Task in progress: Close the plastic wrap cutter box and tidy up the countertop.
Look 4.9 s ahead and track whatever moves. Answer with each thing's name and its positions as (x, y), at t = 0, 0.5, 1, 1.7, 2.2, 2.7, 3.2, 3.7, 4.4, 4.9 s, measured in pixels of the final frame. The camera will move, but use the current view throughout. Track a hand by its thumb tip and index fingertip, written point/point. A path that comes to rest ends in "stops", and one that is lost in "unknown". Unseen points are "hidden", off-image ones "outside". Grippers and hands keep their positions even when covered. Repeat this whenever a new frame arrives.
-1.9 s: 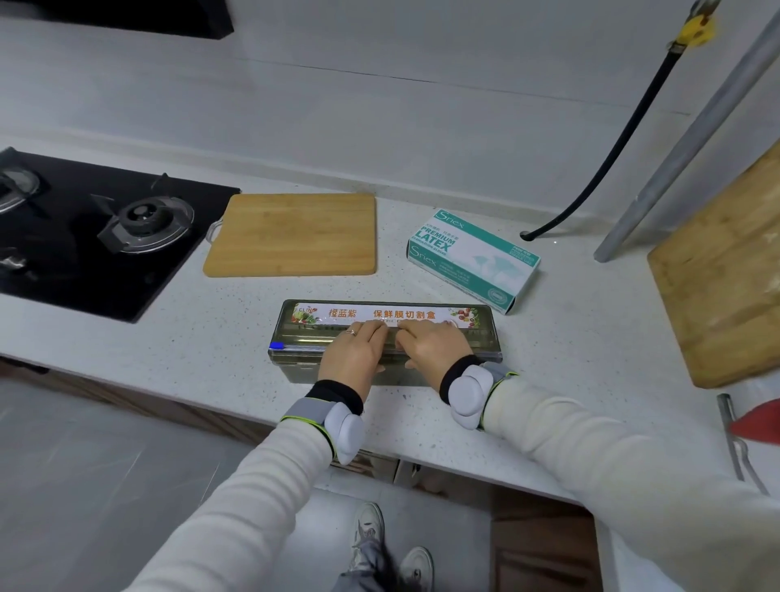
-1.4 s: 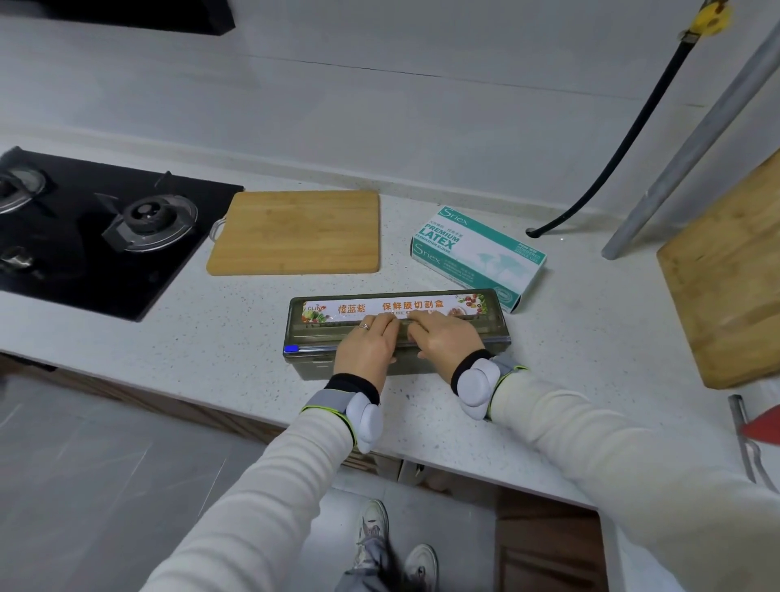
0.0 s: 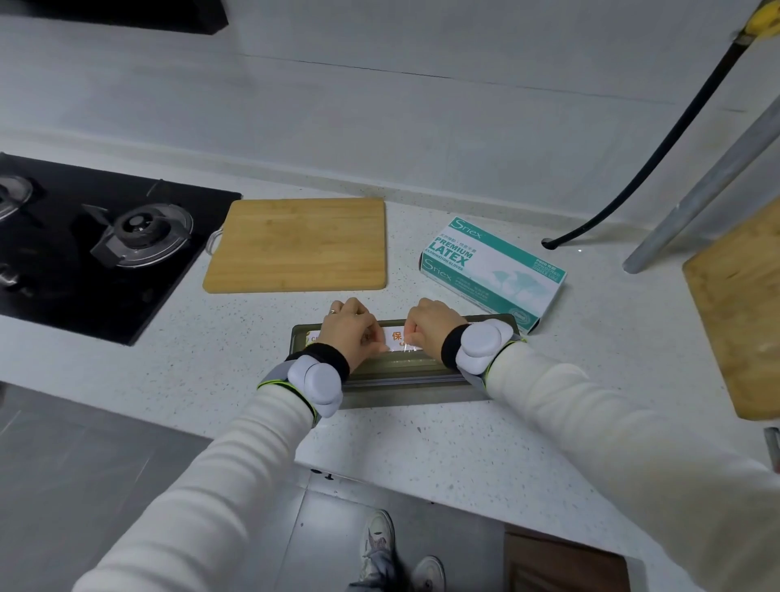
left hand: (388, 344)/(378, 337) (339, 342)/(331, 340) (319, 339)/(310, 337) (375, 323)/(369, 304) (400, 327)/(394, 324) (401, 326)/(396, 327) (401, 324)/(396, 325) (399, 320)/(396, 324) (394, 314)/(395, 313) (376, 315)/(370, 296)
right hand: (407, 334)/(408, 334) (411, 329)/(410, 337) (412, 327)/(412, 330) (422, 328)/(421, 326) (408, 321)/(410, 324) (415, 337)/(419, 333) (462, 339)/(472, 337) (474, 322)/(481, 325) (481, 309)/(481, 308) (467, 300)/(475, 294)

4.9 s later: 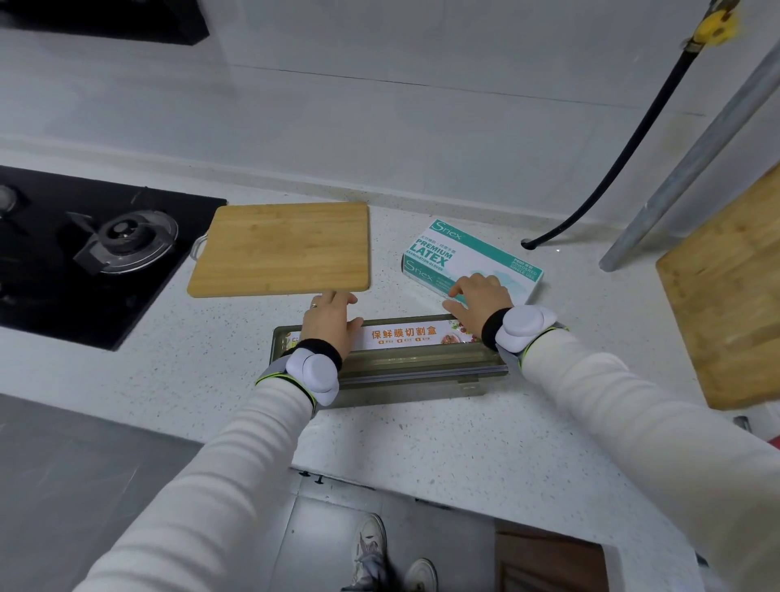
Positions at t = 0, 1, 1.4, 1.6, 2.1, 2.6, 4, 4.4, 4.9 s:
left hand: (356, 314)/(350, 296) (311, 407)/(274, 311) (313, 406)/(282, 310) (311, 403)/(277, 308) (312, 397)/(285, 311) (312, 405)/(279, 302) (465, 386)/(440, 298) stops
right hand: (444, 299)/(453, 292) (322, 410)/(313, 307) (310, 408)/(294, 315) (310, 405)/(291, 314) (310, 399)/(294, 313) (315, 408)/(303, 307) (469, 388)/(452, 299) stops

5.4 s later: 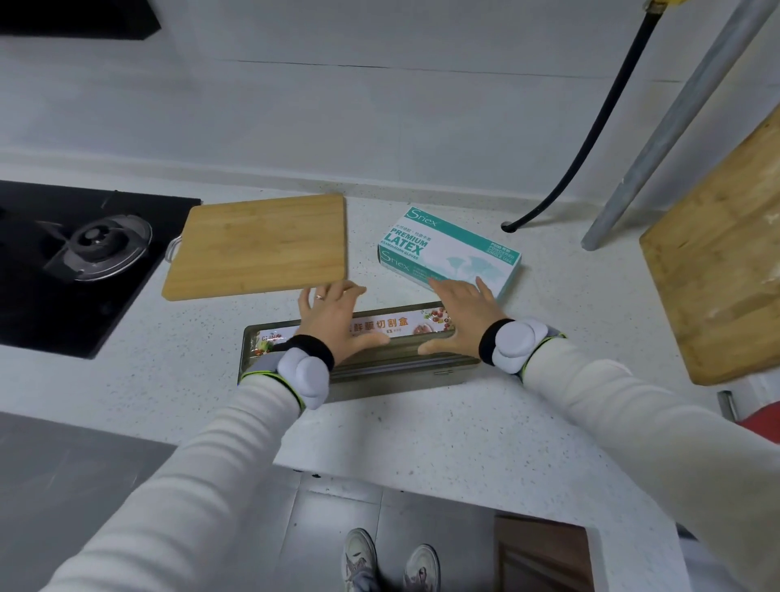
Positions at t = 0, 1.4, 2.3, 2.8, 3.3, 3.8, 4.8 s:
left hand: (390, 335)/(363, 287) (337, 319)/(331, 308) (333, 355)/(335, 356) (333, 403)/(339, 401) (303, 397)/(293, 416) (257, 381)/(279, 344) (258, 393)/(256, 379)
right hand: (415, 347)/(430, 275) (364, 322)/(365, 300) (402, 346)/(396, 351) (418, 383)/(410, 388) (427, 394)/(424, 398) (421, 389)/(420, 395) (299, 388)/(302, 388)

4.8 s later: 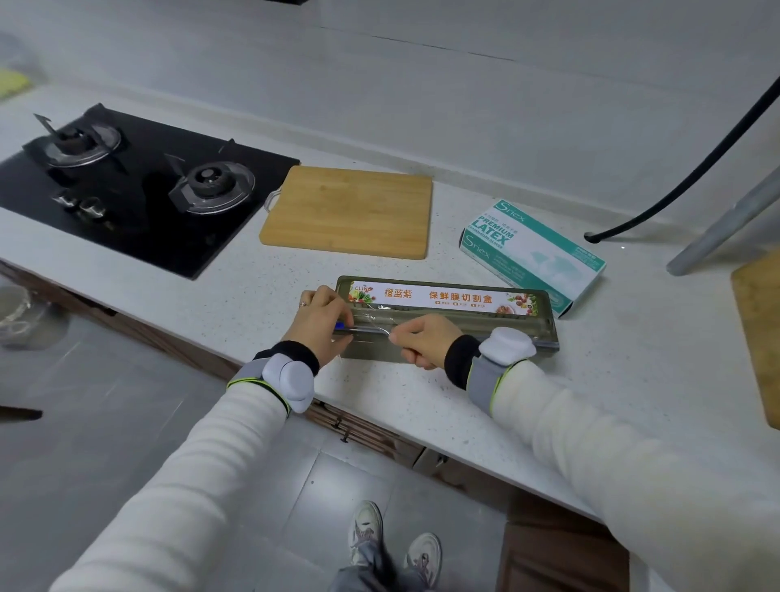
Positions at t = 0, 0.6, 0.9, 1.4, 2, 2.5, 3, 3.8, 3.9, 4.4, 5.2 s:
left hand: (346, 334)/(346, 321) (344, 319)/(347, 307) (320, 312)/(355, 302) (345, 314)/(342, 314) (353, 329)/(339, 315) (347, 331)/(334, 317) (350, 328)/(335, 319) (350, 313)/(352, 340) (355, 312)/(357, 337) (352, 318)/(348, 334) (341, 325)/(360, 344)
right hand: (390, 335)/(388, 337) (375, 331)/(369, 324) (372, 340)/(362, 332) (380, 359)/(371, 360) (548, 310)/(541, 315) (550, 323)/(537, 338) (545, 333)/(543, 345) (552, 327)/(544, 352) (546, 325)/(552, 353) (545, 333)/(553, 350) (546, 332)/(554, 351)

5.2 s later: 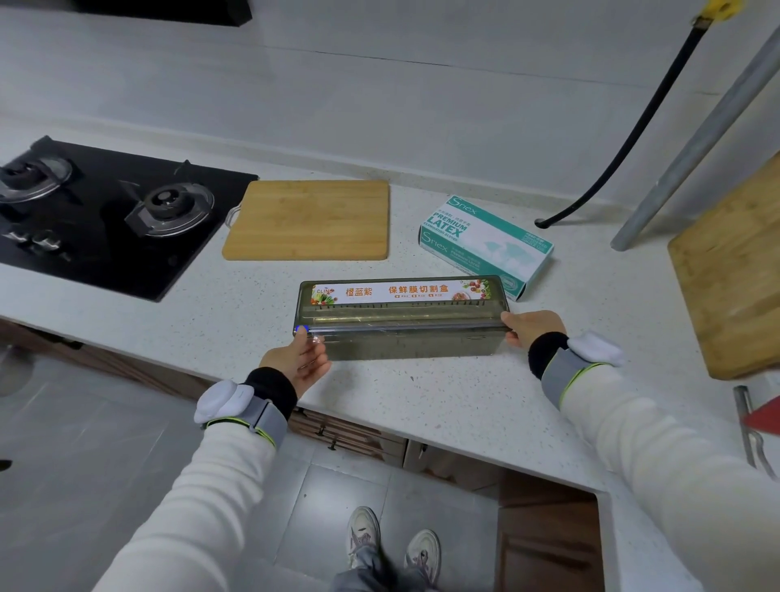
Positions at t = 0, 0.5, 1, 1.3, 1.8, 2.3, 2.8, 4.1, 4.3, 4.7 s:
left hand: (305, 328)/(325, 344) (303, 337)/(308, 334) (319, 326)/(315, 336) (298, 328)/(310, 341) (321, 325)/(321, 334) (319, 331)/(314, 337) (306, 337)/(314, 338) (304, 321)/(305, 338) (303, 320)/(304, 339) (311, 324)/(310, 339)

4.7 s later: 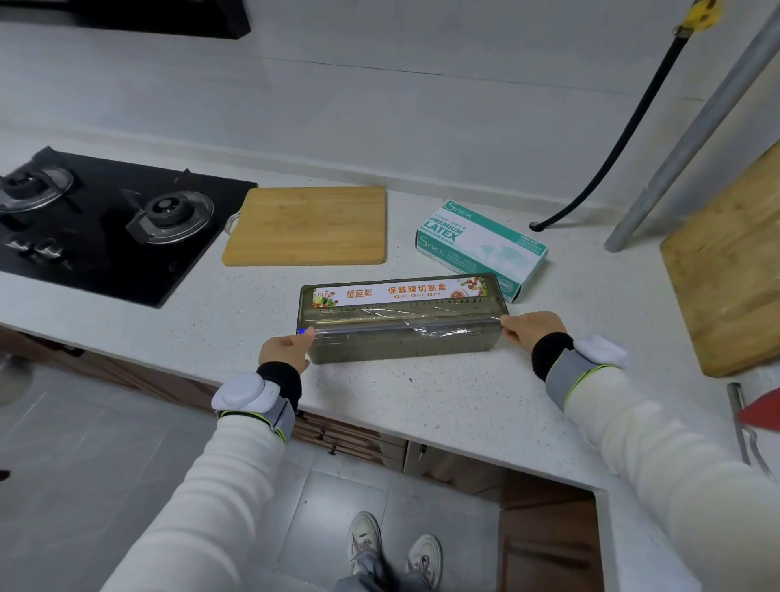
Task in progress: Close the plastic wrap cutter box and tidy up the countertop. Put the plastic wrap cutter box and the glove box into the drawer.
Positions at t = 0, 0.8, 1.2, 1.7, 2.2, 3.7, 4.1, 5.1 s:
translucent olive plastic wrap cutter box: (402, 317) (402, 317) (402, 316) (404, 315) (407, 306) (399, 299) stops
left hand: (311, 327)/(310, 342) (313, 345)/(307, 354) (301, 353)/(301, 354) (290, 315)/(305, 334) (302, 298)/(313, 316) (392, 219)/(383, 231) (431, 222)/(427, 233) (478, 252)/(470, 254)
right hand: (502, 319)/(508, 331) (497, 339)/(502, 350) (510, 334)/(506, 334) (509, 298)/(501, 312) (508, 290)/(505, 307) (510, 235)/(513, 250) (504, 227)/(510, 240) (503, 235)/(508, 250)

